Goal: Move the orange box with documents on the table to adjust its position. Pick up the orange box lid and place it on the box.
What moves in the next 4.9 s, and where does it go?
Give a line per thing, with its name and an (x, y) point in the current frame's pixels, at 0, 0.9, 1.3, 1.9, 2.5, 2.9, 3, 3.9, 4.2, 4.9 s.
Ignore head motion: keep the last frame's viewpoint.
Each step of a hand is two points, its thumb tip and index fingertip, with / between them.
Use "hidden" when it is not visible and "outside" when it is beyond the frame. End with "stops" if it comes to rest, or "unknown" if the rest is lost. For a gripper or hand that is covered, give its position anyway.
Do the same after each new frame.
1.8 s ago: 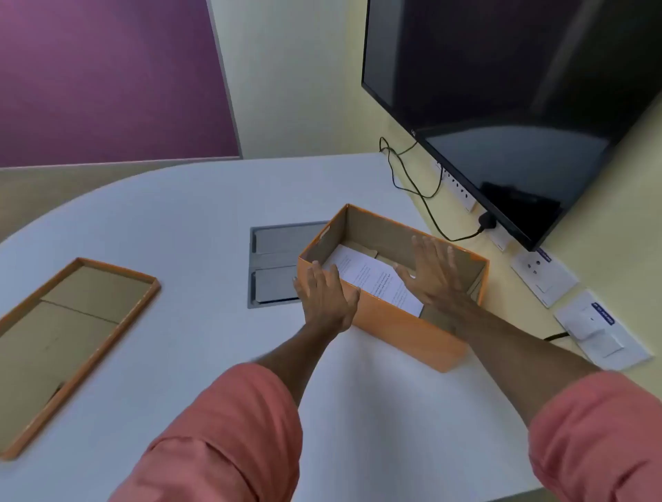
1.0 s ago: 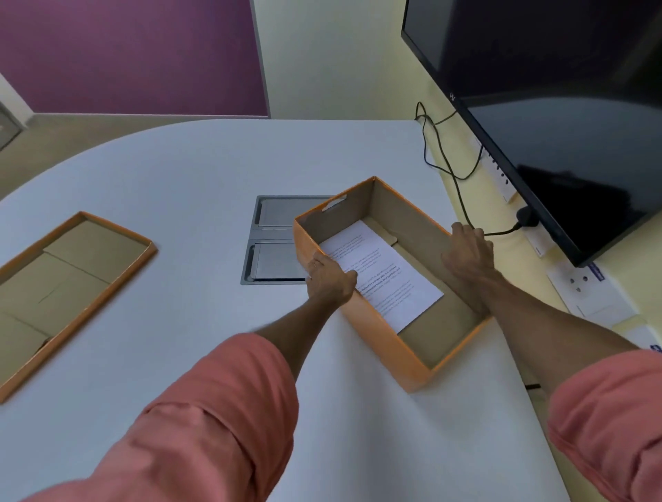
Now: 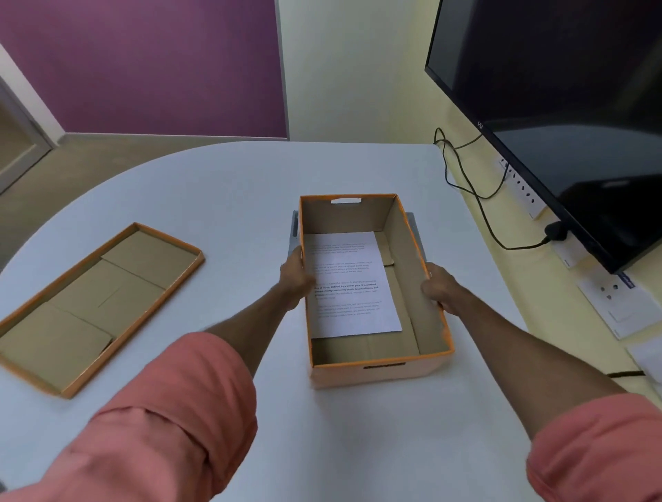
orange cardboard box with documents: (372, 288) (309, 340) (318, 339) (324, 331) stops
orange box lid: (101, 303) (101, 303) (101, 303) (101, 303) (101, 303) (101, 303) (110, 307) (136, 312) (140, 304) (177, 271)
left hand: (321, 276)/(314, 251) (233, 336)/(235, 304) (243, 339)/(235, 298) (198, 308)/(182, 280) (82, 293)/(72, 264) (62, 288)/(57, 264) (64, 293)/(57, 265) (57, 302)/(67, 293) (54, 305)/(62, 290) (83, 274)/(87, 253)
right hand: (427, 286)/(418, 273) (365, 351)/(363, 333) (371, 352)/(370, 335) (282, 301)/(309, 270) (134, 281)/(164, 253) (106, 298)/(135, 276) (109, 305)/(135, 282) (161, 306)/(185, 297) (177, 301)/(183, 285) (237, 268)/(228, 256)

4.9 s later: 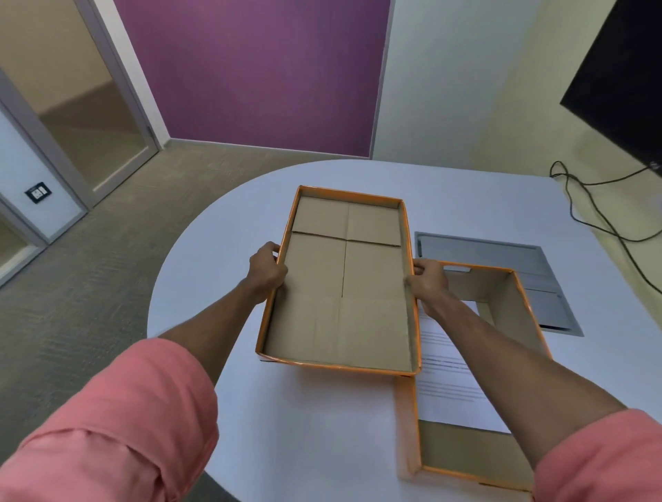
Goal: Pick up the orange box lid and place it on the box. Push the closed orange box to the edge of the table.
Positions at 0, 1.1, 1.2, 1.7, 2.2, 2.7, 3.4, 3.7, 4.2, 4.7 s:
orange box lid: (342, 279) (472, 302) (486, 300) (514, 293) (502, 263) (498, 284) (483, 337) (477, 338) (481, 353) (487, 367)
left hand: (284, 272)/(282, 253) (437, 237)/(427, 219) (465, 234)/(446, 212) (552, 225)/(499, 210) (415, 228)/(392, 244) (411, 237)/(420, 255) (416, 295)/(411, 290) (414, 299)/(403, 291) (416, 315)/(404, 304) (431, 338)/(411, 321)
right hand: (414, 285)/(403, 272) (505, 252)/(518, 279) (504, 211)/(500, 242) (523, 204)/(521, 204) (602, 192)/(582, 209) (595, 233)/(578, 265) (537, 310)/(531, 316) (531, 316)/(525, 318) (538, 333)/(531, 332) (545, 355)/(551, 347)

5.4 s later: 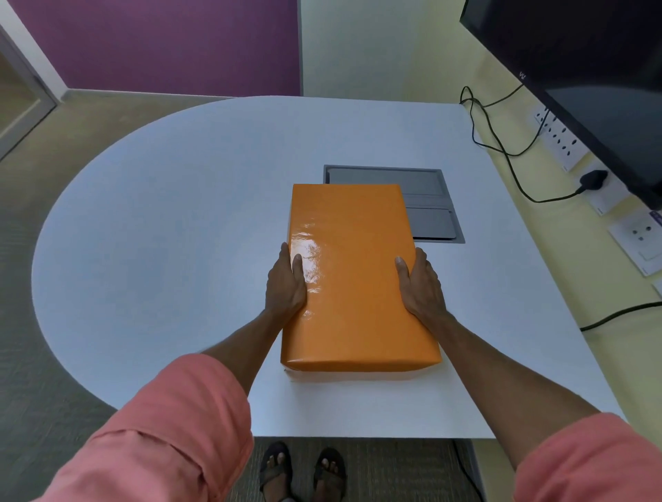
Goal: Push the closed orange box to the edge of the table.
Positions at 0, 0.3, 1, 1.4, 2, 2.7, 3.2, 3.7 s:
orange cardboard box with documents: (358, 377) (358, 377) hidden hidden (346, 379) (422, 395) (534, 416) (591, 435)
orange box lid: (354, 272) (355, 273) (357, 273) (358, 271) (354, 277) (428, 282) (518, 303) (568, 321)
left hand: (301, 254)/(291, 245) (306, 245)/(289, 230) (329, 238)/(314, 213) (326, 237)/(299, 214) (312, 266)/(294, 259) (386, 264)/(362, 255) (477, 280)/(444, 277) (519, 299)/(490, 294)
right hand: (399, 259)/(413, 254) (389, 246)/(409, 236) (362, 230)/(380, 213) (376, 233)/(407, 216) (383, 270)/(405, 266) (467, 279)/(483, 274) (569, 297)/(572, 286) (618, 317)/(619, 301)

